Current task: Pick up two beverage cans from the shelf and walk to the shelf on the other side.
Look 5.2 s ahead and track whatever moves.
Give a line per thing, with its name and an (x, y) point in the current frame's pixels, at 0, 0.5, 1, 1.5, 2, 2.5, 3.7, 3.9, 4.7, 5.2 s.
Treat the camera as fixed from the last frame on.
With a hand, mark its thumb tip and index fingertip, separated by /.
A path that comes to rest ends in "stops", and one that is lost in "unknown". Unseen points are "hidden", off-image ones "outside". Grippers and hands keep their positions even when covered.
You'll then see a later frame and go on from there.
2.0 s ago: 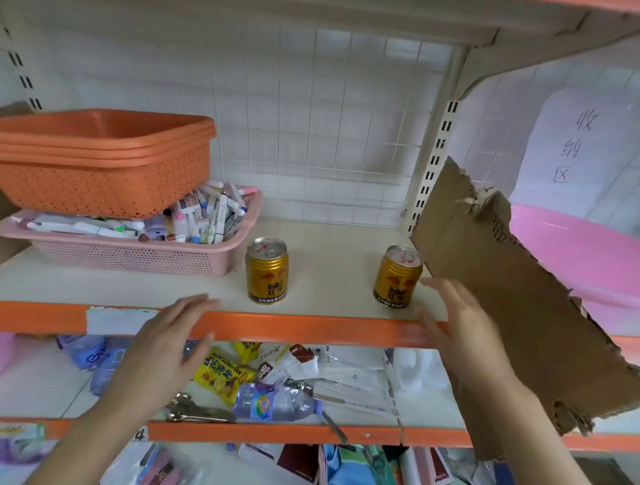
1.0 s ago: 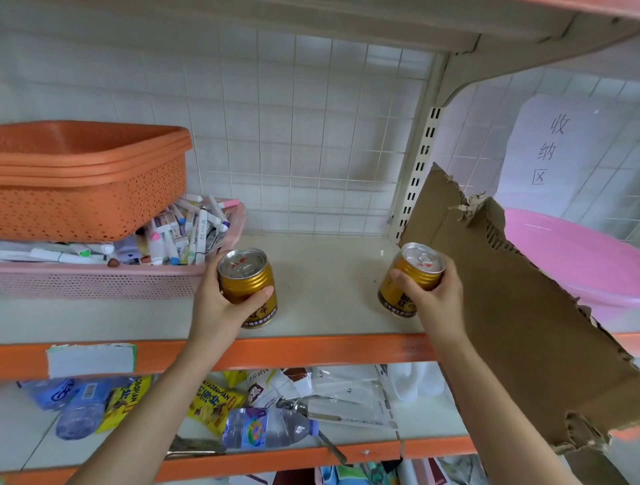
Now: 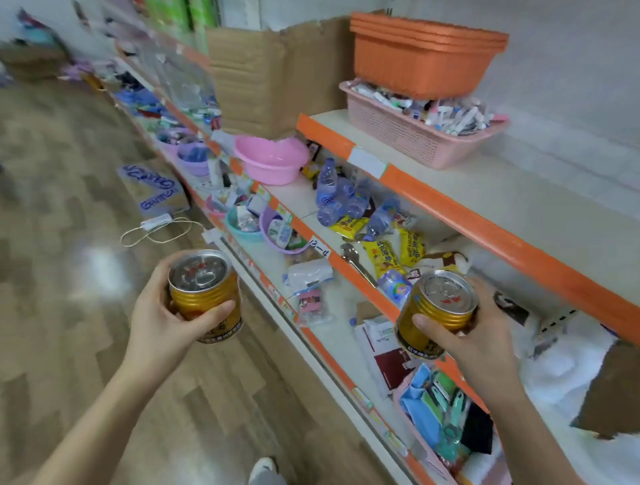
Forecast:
gold drink can: (205, 295) outside hidden hidden hidden hidden hidden hidden hidden hidden
gold drink can: (436, 313) (126, 326) outside hidden hidden hidden hidden hidden hidden hidden
left hand: (239, 315)/(211, 259) outside unknown
right hand: (413, 326)/(434, 277) (37, 386)/(48, 314) outside unknown

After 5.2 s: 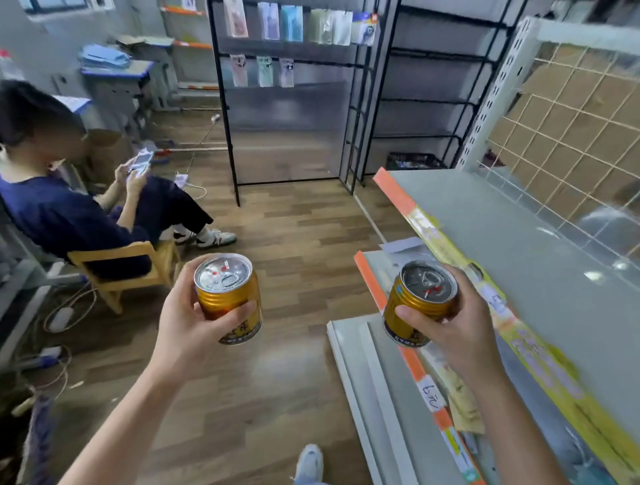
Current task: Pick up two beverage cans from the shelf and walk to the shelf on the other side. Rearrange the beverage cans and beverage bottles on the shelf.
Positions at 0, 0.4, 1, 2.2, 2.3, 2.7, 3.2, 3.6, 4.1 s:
gold drink can: (228, 297) (286, 221) (382, 182) (417, 199) (417, 199) (417, 199) hidden hidden hidden
gold drink can: (420, 303) (421, 236) (449, 222) (435, 221) (435, 221) (435, 221) hidden hidden hidden
left hand: (252, 309)/(229, 261) (309, 206)/(299, 169) (388, 145)/(391, 126) (390, 175)/(399, 149) (385, 173)/(395, 147) (432, 213)/(450, 207) (505, 273)/(530, 269) outside outside
right hand: (394, 314)/(416, 272) (393, 200)/(412, 177) (414, 163)/(438, 153) (412, 180)/(443, 168) (424, 189)/(455, 177) (518, 317)/(571, 313) outside outside unknown

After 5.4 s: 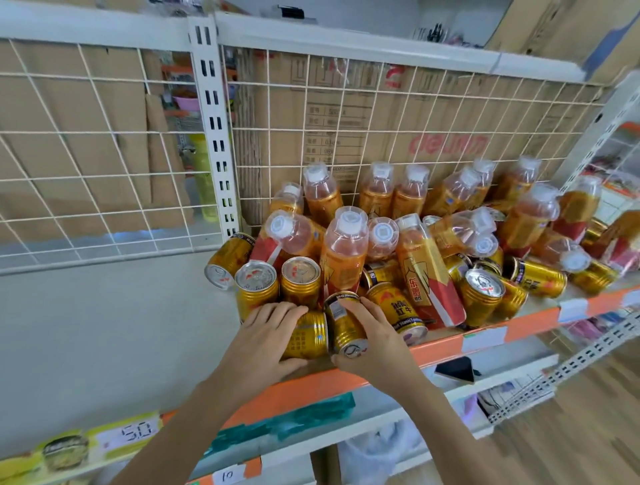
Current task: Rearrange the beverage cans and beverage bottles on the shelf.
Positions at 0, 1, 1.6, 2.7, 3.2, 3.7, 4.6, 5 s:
gold drink can: (303, 335) (275, 336) (281, 333) stops
gold drink can: (230, 261) (230, 261) (230, 261) (234, 257) (237, 244) (248, 242) (243, 239) (243, 239)
orange drink bottle: (297, 236) (297, 236) (297, 236) (293, 238) (327, 223) (334, 223) (330, 216) (330, 215)
orange drink bottle: (280, 215) (280, 215) (280, 215) (280, 215) (280, 215) (280, 215) (292, 255) (291, 251)
left hand: (313, 349)/(308, 294) (293, 361)/(267, 307) (234, 338)/(236, 315) (237, 279)/(223, 242) (239, 251)/(233, 215) (247, 239)/(244, 218) (316, 244)/(313, 235) (312, 240)/(297, 207)
right hand: (328, 353)/(340, 296) (326, 322)/(327, 281) (334, 306)/(332, 277) (271, 233)/(272, 202) (319, 199)/(314, 179) (330, 198)/(326, 180) (329, 192)/(325, 172) (327, 192)/(324, 171)

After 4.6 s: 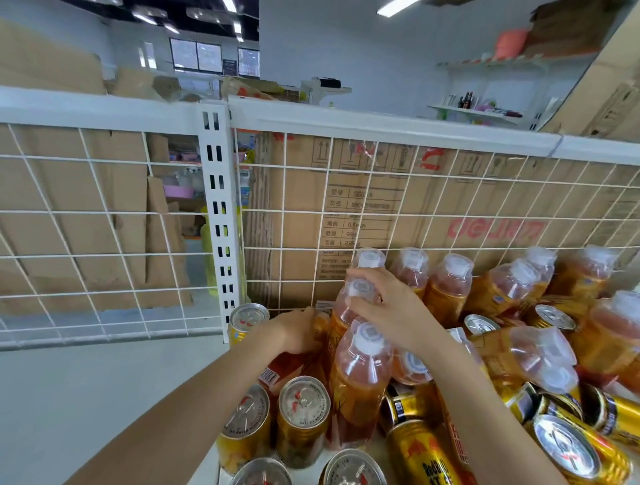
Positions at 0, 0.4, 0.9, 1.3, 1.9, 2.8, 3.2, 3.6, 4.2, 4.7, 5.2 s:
orange drink bottle: (300, 350) (298, 344) (291, 325) (289, 328) (290, 321) stops
orange drink bottle: (412, 366) (412, 366) (412, 366) (412, 366) (416, 361) (402, 319) (405, 321) (402, 313) stops
orange drink bottle: (462, 410) (462, 410) (462, 410) (462, 410) (462, 410) (462, 410) (462, 410) (476, 426) (476, 432) (520, 449) (512, 436)
gold drink can: (422, 455) (422, 455) (422, 455) (422, 455) (422, 455) (422, 455) (422, 455) (422, 455) (426, 464) (415, 459) (429, 466)
left hand: (329, 343)/(327, 327) (324, 338)/(311, 292) (308, 338)/(294, 256) (301, 343)/(284, 270) (385, 355)/(387, 309) (381, 362)/(385, 321) (383, 368)/(384, 320) (427, 403)/(412, 347) (455, 464)/(400, 414) (440, 462)/(379, 407) outside/(429, 436)
right hand: (347, 293)/(344, 264) (345, 293)/(343, 264) (347, 292)/(343, 265) (350, 287)/(346, 264) (398, 390)/(392, 327) (399, 300)/(400, 266) (406, 304)/(414, 263) (442, 374)/(453, 316) (436, 393)/(448, 316) (501, 428)/(538, 339) (514, 441)/(528, 365)

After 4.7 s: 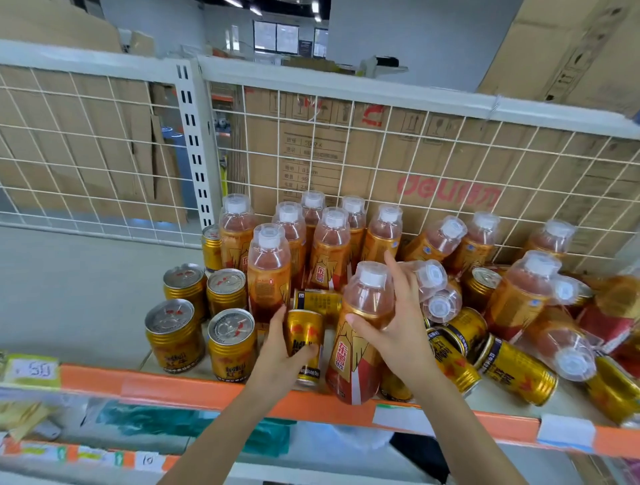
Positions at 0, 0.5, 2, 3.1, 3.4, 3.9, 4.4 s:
gold drink can: (317, 303) (317, 303) (338, 307) (320, 295) stops
orange drink bottle: (422, 277) (422, 277) (422, 277) (422, 277) (422, 277) (422, 277) (406, 277)
left hand: (315, 344)/(285, 302) (315, 368)/(302, 317) (339, 323)/(356, 294) (333, 293)/(335, 282) (353, 271)/(362, 255) (401, 280)/(421, 253) (432, 282)/(454, 260)
right hand: (345, 313)/(384, 250) (349, 321)/(366, 265) (364, 331)/(376, 273) (361, 331)/(384, 266) (423, 337)/(434, 295) (455, 332)/(469, 297) (420, 318)/(437, 276)

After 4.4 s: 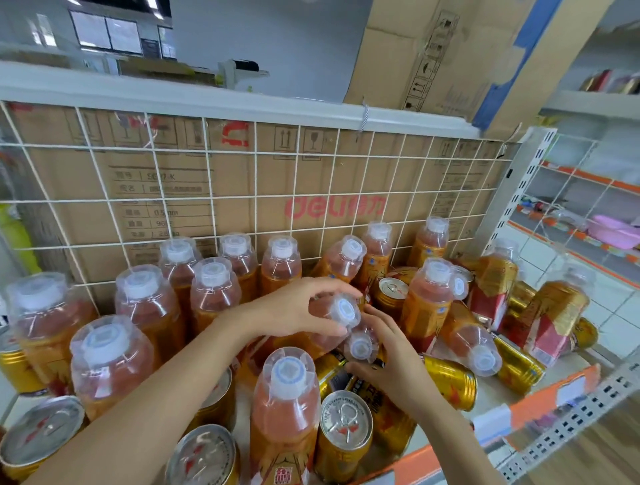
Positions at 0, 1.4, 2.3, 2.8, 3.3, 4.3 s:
orange drink bottle: (318, 325) (282, 326) (293, 329) stops
orange drink bottle: (361, 343) (365, 297) (360, 288) (356, 284) stops
orange drink bottle: (339, 262) (339, 262) (324, 265) (319, 265) stops
gold drink can: (385, 415) (385, 415) (385, 415) (385, 415) (389, 409) (399, 409)
left hand: (348, 327)/(364, 293) (321, 263)/(326, 219) (350, 273)/(338, 234) (387, 396)/(378, 351) (369, 420)/(362, 386) (378, 412)/(367, 389)
right hand: (343, 364)/(349, 310) (367, 275)/(368, 251) (386, 258)/(371, 235) (407, 386)/(386, 359) (383, 449)/(378, 378) (394, 423)/(373, 361)

